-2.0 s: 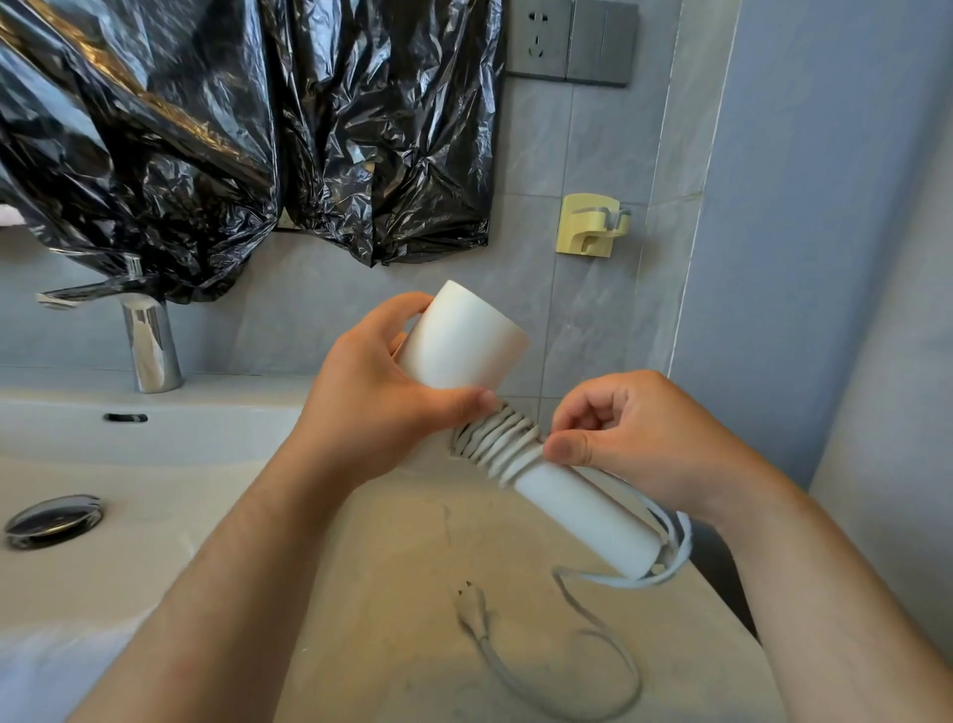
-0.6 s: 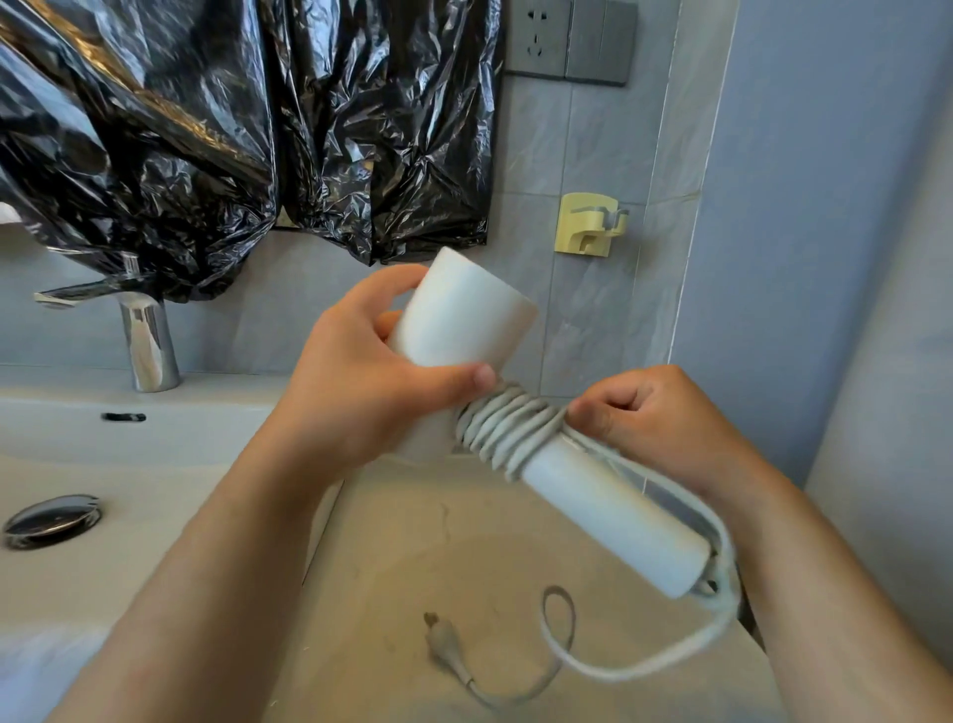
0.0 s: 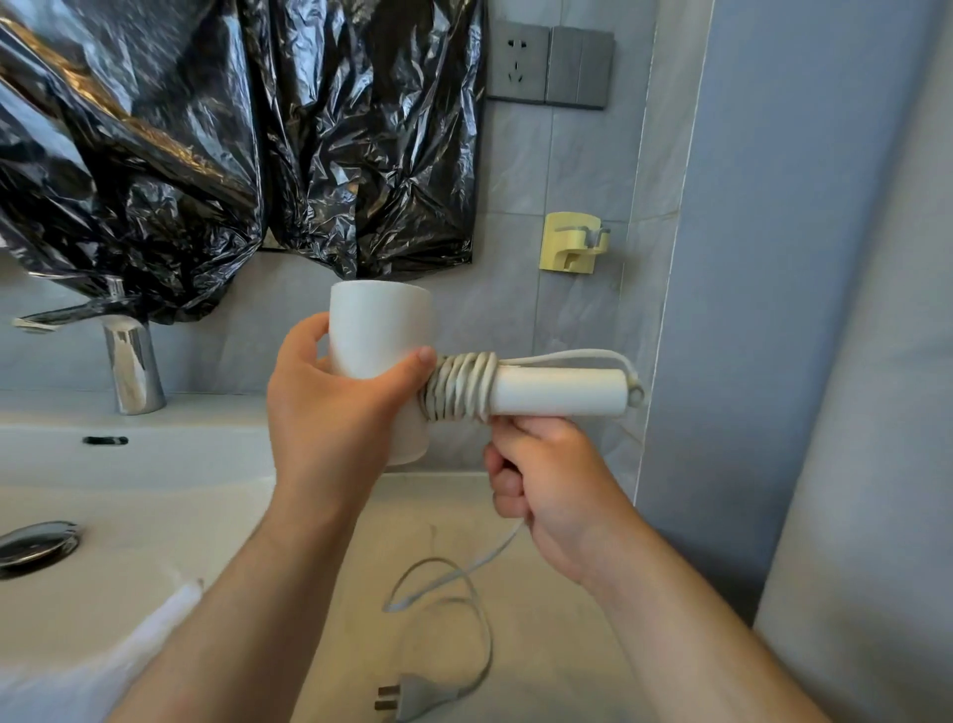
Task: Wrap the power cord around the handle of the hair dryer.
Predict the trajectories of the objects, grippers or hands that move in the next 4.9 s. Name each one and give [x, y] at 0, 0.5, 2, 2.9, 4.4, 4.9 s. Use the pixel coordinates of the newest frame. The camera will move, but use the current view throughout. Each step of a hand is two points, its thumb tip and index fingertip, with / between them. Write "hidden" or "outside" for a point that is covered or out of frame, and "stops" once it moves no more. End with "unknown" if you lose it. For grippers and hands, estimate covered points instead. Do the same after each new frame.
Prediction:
white hair dryer with cord: [439, 385] [442, 388] [470, 392] [476, 406] [453, 425] [450, 418]
left hand: [429, 342]/[356, 314] [439, 356]/[345, 293] [445, 353]/[382, 335] [523, 447]/[459, 351] [444, 446]/[441, 405] [440, 382]/[386, 353]
right hand: [487, 432]/[481, 438] [453, 488]/[427, 462] [535, 423]/[528, 399] [556, 375]/[516, 385] [497, 457]/[521, 443] [509, 443]/[542, 453]

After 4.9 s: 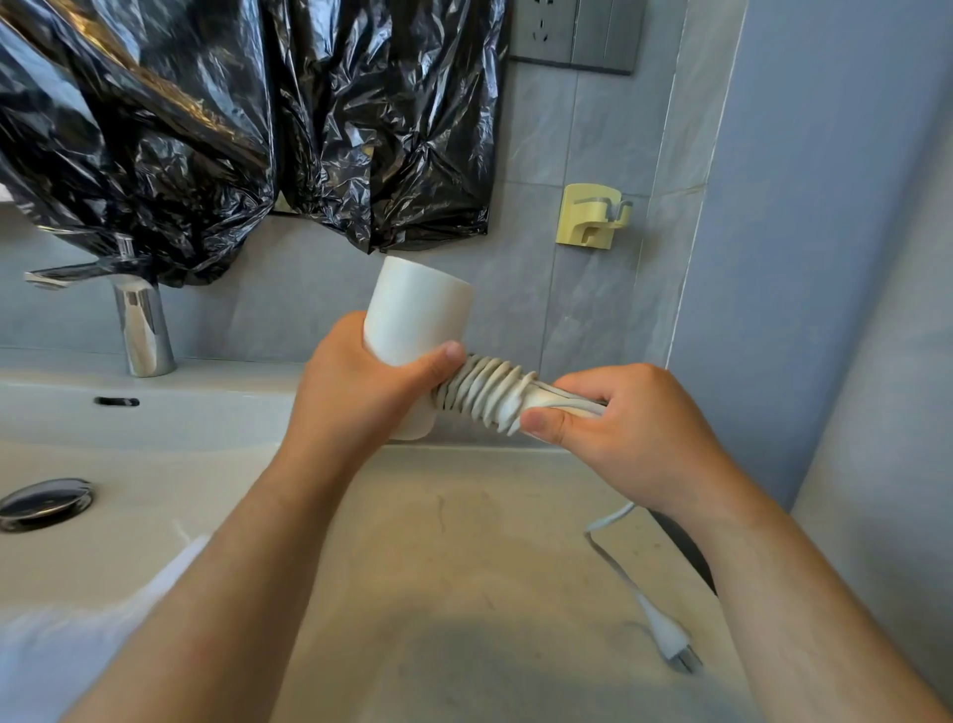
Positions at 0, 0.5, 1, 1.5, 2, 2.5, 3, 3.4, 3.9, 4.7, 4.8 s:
white hair dryer with cord: [469, 385] [473, 409] [477, 364] [447, 329] [473, 378] [480, 385] [476, 393] [473, 362] [504, 365] [488, 530] [490, 533]
left hand: [462, 347]/[403, 318] [467, 362]/[440, 336] [443, 317]/[429, 333] [420, 294]/[370, 298] [472, 355]/[410, 301] [467, 338]/[425, 307] [460, 341]/[427, 322] [438, 314]/[422, 330] [462, 320]/[398, 310] [514, 400]/[524, 391] [509, 413]/[510, 411]
right hand: [531, 411]/[560, 424] [550, 430]/[565, 467] [545, 385]/[554, 380] [519, 398]/[511, 409] [521, 421]/[527, 418] [544, 398]/[573, 424] [570, 403]/[562, 421] [579, 384]/[577, 358] [609, 324]/[599, 341] [503, 435]/[495, 438] [500, 446]/[487, 436]

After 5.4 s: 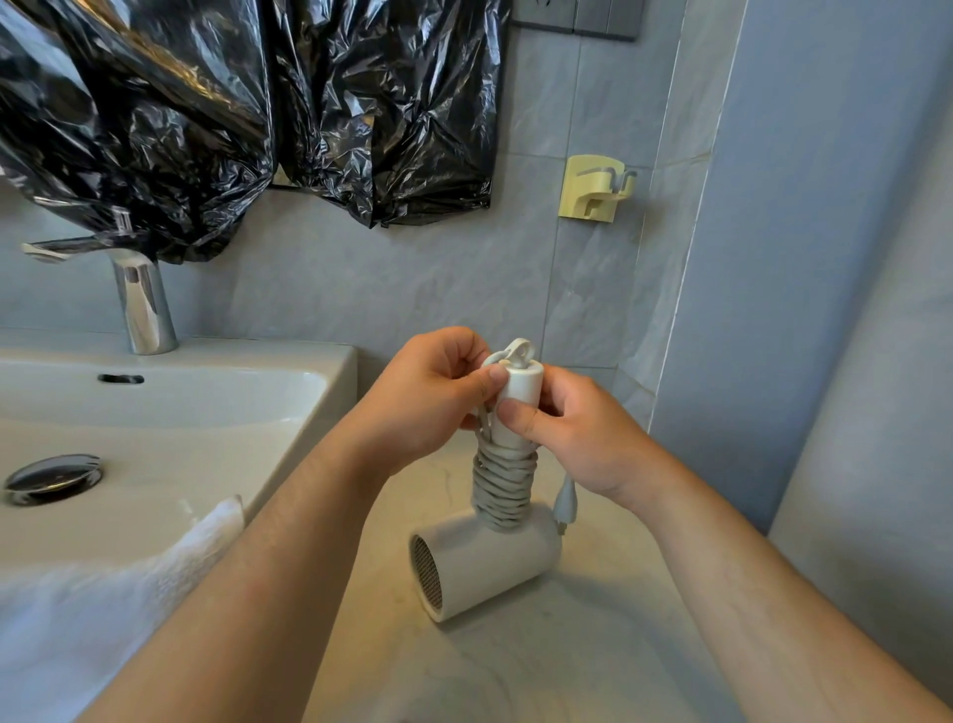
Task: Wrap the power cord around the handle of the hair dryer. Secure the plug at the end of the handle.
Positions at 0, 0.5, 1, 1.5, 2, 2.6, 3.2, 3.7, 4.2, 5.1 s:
white hair dryer with cord: [502, 496] [498, 501] [498, 501] [494, 502] [500, 500] [502, 500] [506, 491] [513, 494] [524, 512] [526, 510]
left hand: [501, 368]/[490, 384] [514, 392]/[489, 393] [512, 399]/[481, 394] [508, 399]/[485, 398] [504, 431]/[499, 403] [488, 402]/[496, 399] [516, 414]/[500, 394] [515, 388]/[505, 398] [514, 386]/[520, 392] [552, 421]/[521, 403]
right hand: [489, 403]/[480, 380] [490, 412]/[480, 394] [587, 441]/[558, 435] [509, 455]/[516, 457] [512, 412]/[506, 381] [488, 424]/[512, 399] [512, 402]/[537, 386] [507, 403]/[549, 405] [505, 390]/[526, 386] [554, 356]/[544, 345]

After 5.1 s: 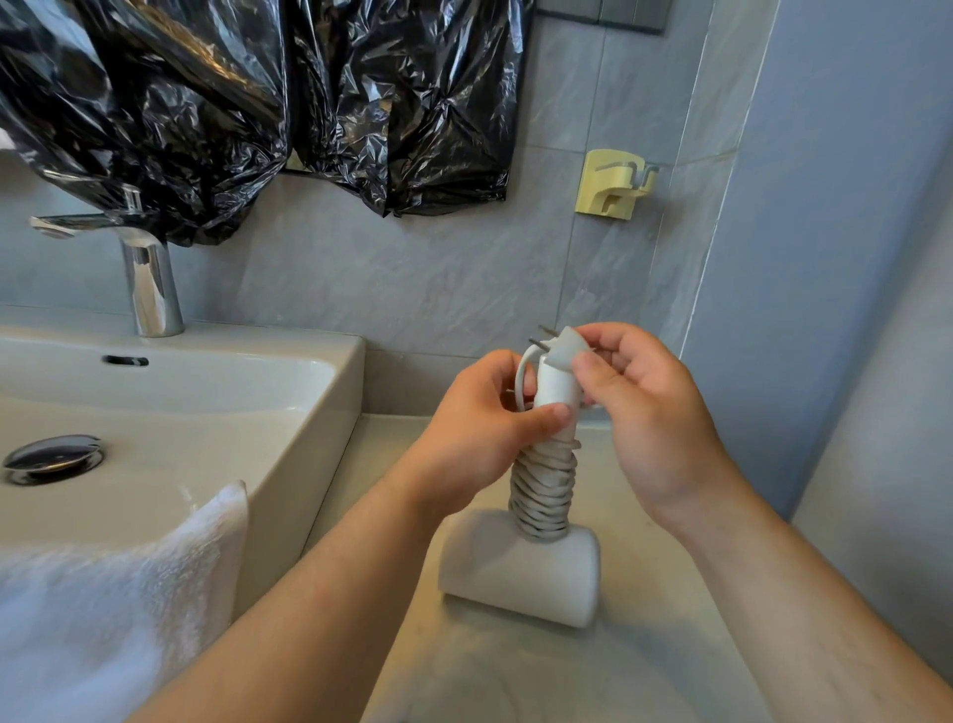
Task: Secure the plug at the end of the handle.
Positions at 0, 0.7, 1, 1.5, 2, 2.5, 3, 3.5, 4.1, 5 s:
white hair dryer with cord: [539, 508] [526, 520] [553, 533] [566, 539] [577, 535] [582, 531] [577, 525] [581, 526] [584, 534] [594, 547]
left hand: [568, 418]/[535, 399] [565, 423]/[534, 391] [600, 455]/[599, 399] [559, 421]/[561, 419] [568, 410]/[564, 418] [587, 420]/[564, 425] [569, 407]/[557, 409] [570, 404]/[571, 409] [574, 398]/[593, 379] [567, 413]/[588, 393]
right hand: [574, 350]/[564, 338] [610, 317]/[581, 312] [719, 285]/[686, 259] [599, 403]/[576, 331] [586, 413]/[584, 366] [630, 382]/[602, 360] [633, 348]/[633, 329] [598, 375]/[592, 338] [600, 407]/[591, 377] [614, 391]/[587, 385]

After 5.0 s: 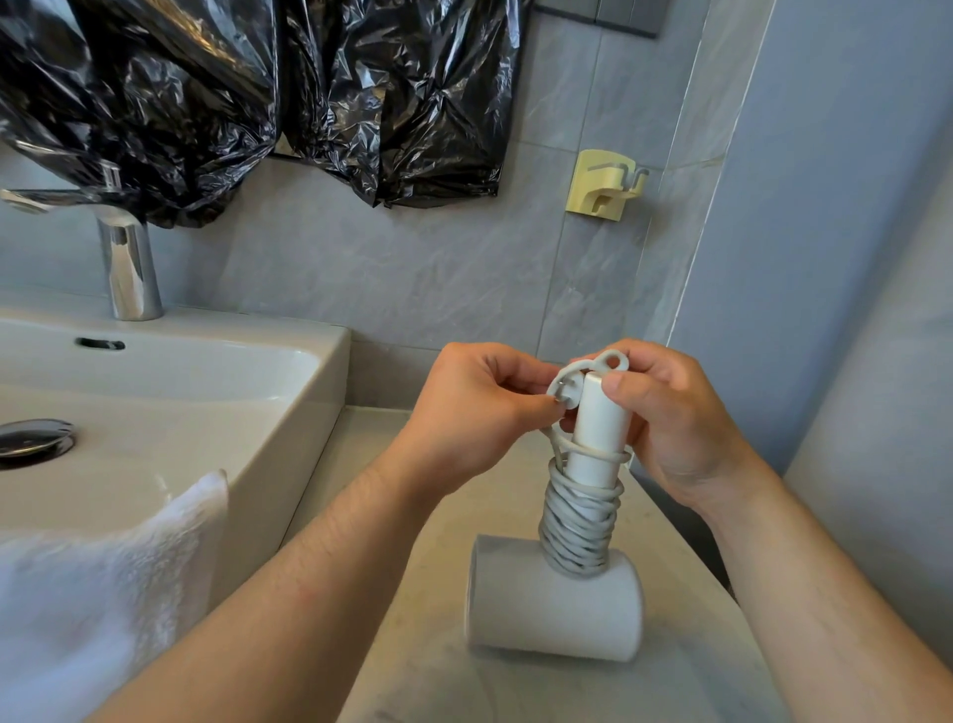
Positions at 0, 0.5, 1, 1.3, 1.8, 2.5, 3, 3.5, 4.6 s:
white hair dryer with cord: [575, 541] [576, 534] [577, 539] [578, 541] [582, 542] [591, 542] [596, 546] stops
left hand: [553, 409]/[574, 390] [556, 414]/[569, 392] [553, 412]/[573, 394] [556, 412]/[576, 393] [557, 403]/[577, 400] [562, 421]/[573, 422] [562, 427]/[591, 403] [568, 432]/[587, 398] [556, 411]/[568, 417]
right hand: [600, 389]/[573, 382] [573, 390]/[566, 380] [578, 384]/[566, 382] [582, 382]/[559, 382] [580, 378]/[566, 383] [590, 380]/[579, 388] [591, 382]/[582, 390] [590, 371]/[588, 384] [585, 373]/[598, 398]

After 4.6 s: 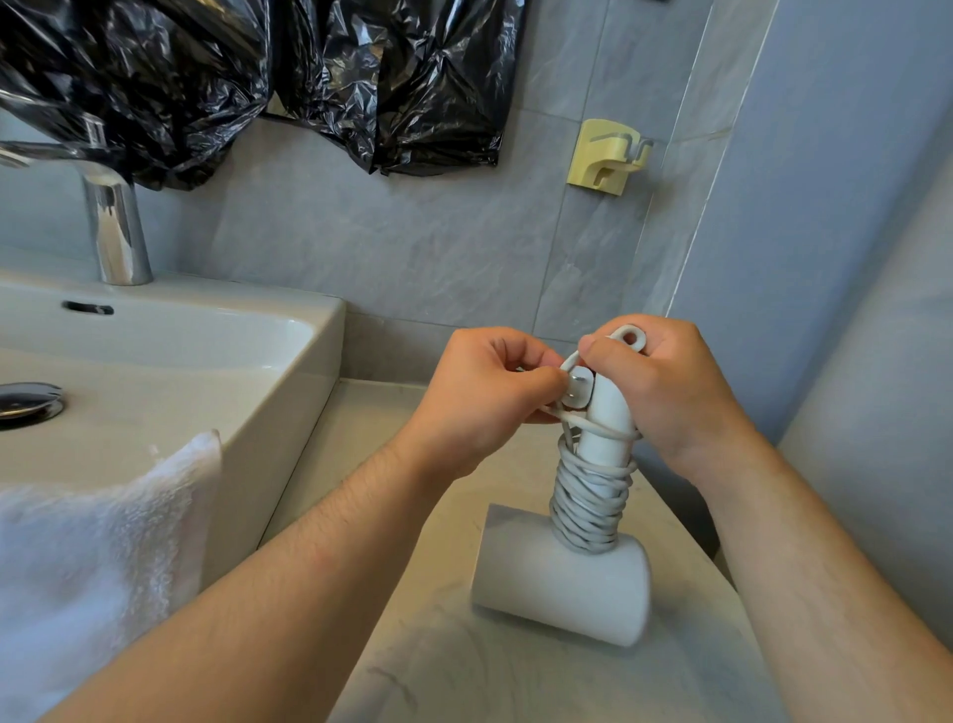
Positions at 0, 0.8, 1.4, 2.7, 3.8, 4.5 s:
white hair dryer with cord: [585, 519] [588, 520] [566, 487] [526, 480] [608, 611] outside
left hand: [552, 381]/[564, 387] [575, 403]/[588, 378] [571, 420]/[573, 390] [527, 436]/[550, 396] [642, 419]/[611, 408] outside
right hand: [583, 342]/[594, 369] [594, 334]/[598, 337] [561, 366]/[605, 355] [561, 465]/[584, 444] [718, 608]/[624, 577] outside

